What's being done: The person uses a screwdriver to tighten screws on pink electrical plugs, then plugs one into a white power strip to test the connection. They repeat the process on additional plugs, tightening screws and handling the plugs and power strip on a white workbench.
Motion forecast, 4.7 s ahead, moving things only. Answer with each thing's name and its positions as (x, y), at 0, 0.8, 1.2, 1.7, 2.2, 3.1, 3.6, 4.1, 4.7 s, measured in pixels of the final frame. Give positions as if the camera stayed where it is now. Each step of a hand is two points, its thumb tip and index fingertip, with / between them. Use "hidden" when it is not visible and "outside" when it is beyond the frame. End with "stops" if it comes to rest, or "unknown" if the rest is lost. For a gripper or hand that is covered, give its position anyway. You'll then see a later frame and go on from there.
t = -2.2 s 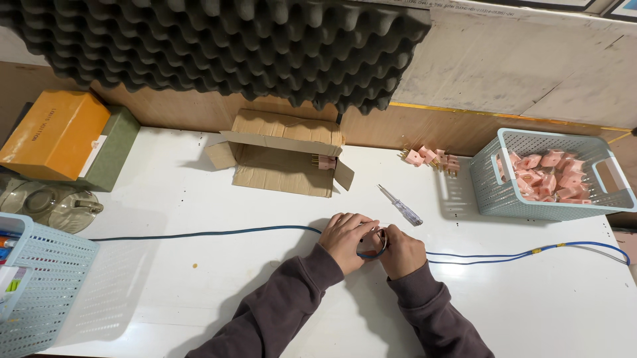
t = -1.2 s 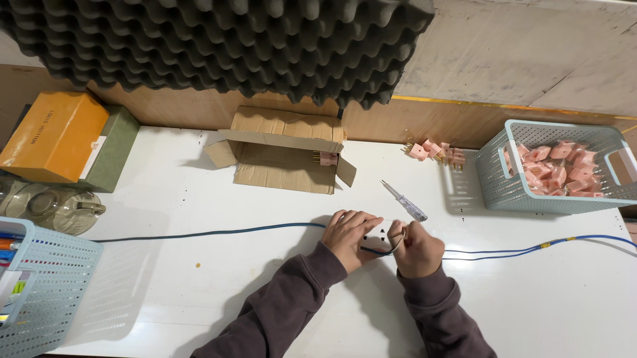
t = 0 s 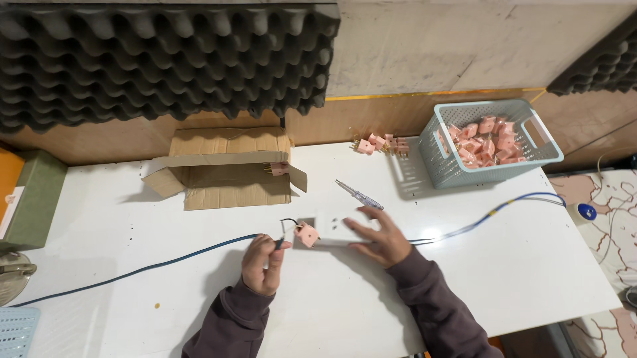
pink two-pin plug: (307, 235) (322, 232) (331, 227) (329, 229) (325, 229) (329, 236) (329, 241) stops
clear-handled tester screwdriver: (360, 196) (360, 196) (360, 196) (360, 196) (361, 195) (357, 205) (366, 206) (356, 229) (352, 236)
white power strip: (340, 229) (394, 182) stops
dark blue plug cable: (159, 266) (159, 259) (165, 255) (170, 248) (167, 251) (173, 246) (168, 245) (178, 235) (179, 236)
left hand: (279, 252)/(289, 247) (307, 247)/(312, 243) (309, 249)/(309, 247) (330, 236)/(328, 219) (327, 238)/(321, 220) (324, 241)/(330, 236) (330, 248)/(329, 231) (329, 248)/(328, 223) (333, 248)/(332, 225)
right hand: (354, 242)/(350, 219) (392, 202)/(408, 180) (329, 240)/(334, 218) (334, 238)/(337, 208) (365, 209)/(371, 194) (360, 210)/(364, 202) (379, 204)/(371, 193) (366, 225)/(359, 211) (354, 238)/(348, 221)

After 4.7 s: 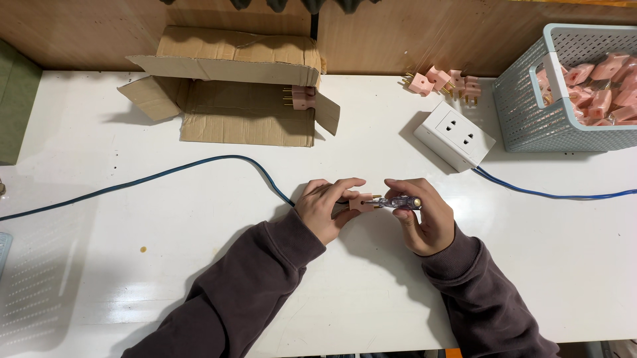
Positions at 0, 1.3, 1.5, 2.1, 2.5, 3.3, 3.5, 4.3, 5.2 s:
clear-handled tester screwdriver: (394, 202) (369, 197) (367, 200) (378, 193) (376, 195) (380, 196) stops
right hand: (399, 206)/(392, 181) (364, 195)/(361, 184) (370, 191)/(363, 184) (390, 188)/(371, 171) (383, 193)/(374, 178) (389, 197)/(380, 179) (397, 194)/(382, 174) stops

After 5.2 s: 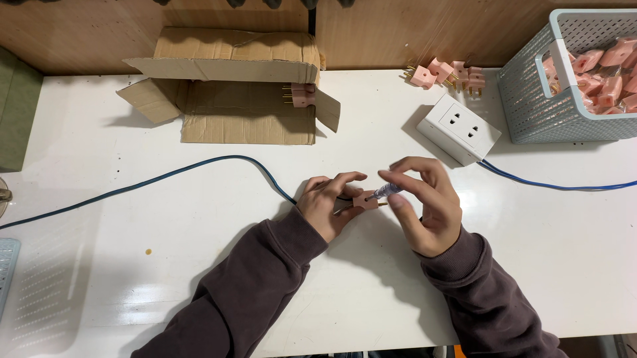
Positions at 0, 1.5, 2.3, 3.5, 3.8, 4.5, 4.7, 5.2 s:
pink plug cover: hidden hidden hidden (369, 198) (391, 174) stops
clear-handled tester screwdriver: (384, 191) (384, 188) (399, 159) (397, 156) (397, 156) (397, 156) (398, 155) (424, 181)
left hand: (364, 212)/(365, 180) (364, 212)/(365, 180) (355, 211)/(360, 174) (355, 211)/(355, 164) (355, 209)/(359, 168) (373, 210)/(366, 188) stops
right hand: (395, 191)/(385, 173) (388, 191)/(387, 166) (410, 172)/(413, 151) (371, 210)/(373, 187) (392, 185)/(401, 164) (411, 173)/(426, 151) (417, 169)/(424, 162) (456, 170)/(453, 158)

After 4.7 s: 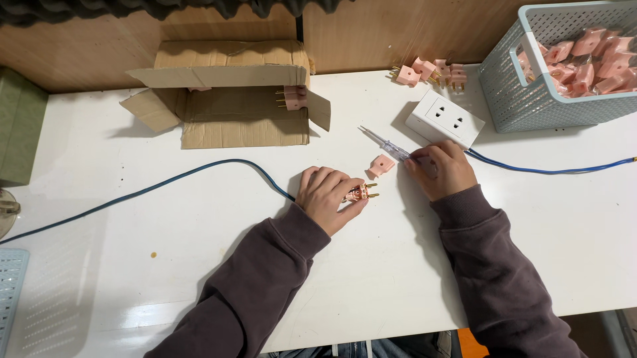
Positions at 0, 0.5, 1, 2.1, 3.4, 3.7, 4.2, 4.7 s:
clear-handled tester screwdriver: (390, 148) (413, 165) (395, 176) (390, 184) (383, 176) stops
right hand: (410, 162)/(416, 154) (444, 154)/(440, 144) (405, 176)/(410, 166) (401, 189)/(405, 177) (396, 177)/(385, 162) (396, 176)/(387, 157) (404, 175)/(390, 157) (403, 174)/(395, 154)

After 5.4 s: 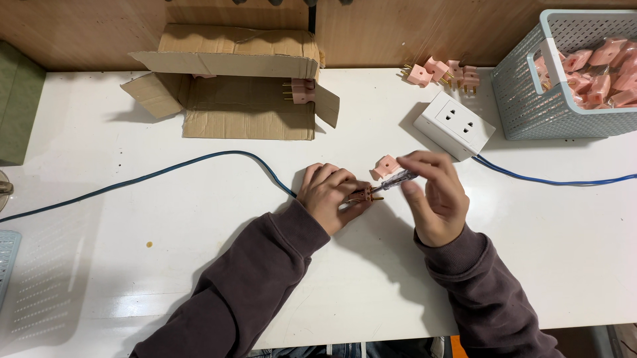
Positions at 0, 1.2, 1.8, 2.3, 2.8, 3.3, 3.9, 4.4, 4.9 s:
small pink cord clamp: hidden hidden (369, 196) (399, 177) stops
clear-handled tester screwdriver: (394, 181) (408, 172) (405, 173) (440, 158) (428, 169) (415, 180) (406, 182) (403, 184) (389, 183)
left hand: (371, 203)/(366, 189) (366, 208)/(358, 165) (360, 206)/(360, 173) stops
right hand: (407, 179)/(403, 160) (371, 206)/(375, 179) (368, 205)/(371, 186) (399, 187)/(406, 169) (425, 173)/(422, 156) (424, 184)/(423, 166) (413, 185)/(408, 175) (410, 187)/(405, 174) (394, 184)/(390, 165)

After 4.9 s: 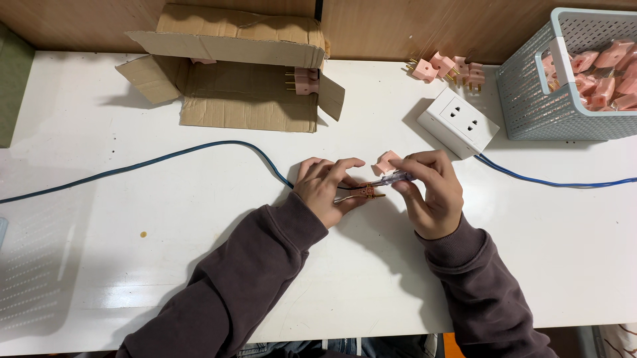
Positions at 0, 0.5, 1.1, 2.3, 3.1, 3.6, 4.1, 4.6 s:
right hand: (399, 180)/(396, 160) (413, 173)/(404, 151) (405, 175)/(404, 151) (405, 182)/(416, 167) (404, 178)/(421, 167) (403, 191)/(403, 168) (413, 187)/(407, 164) (411, 191)/(403, 167)

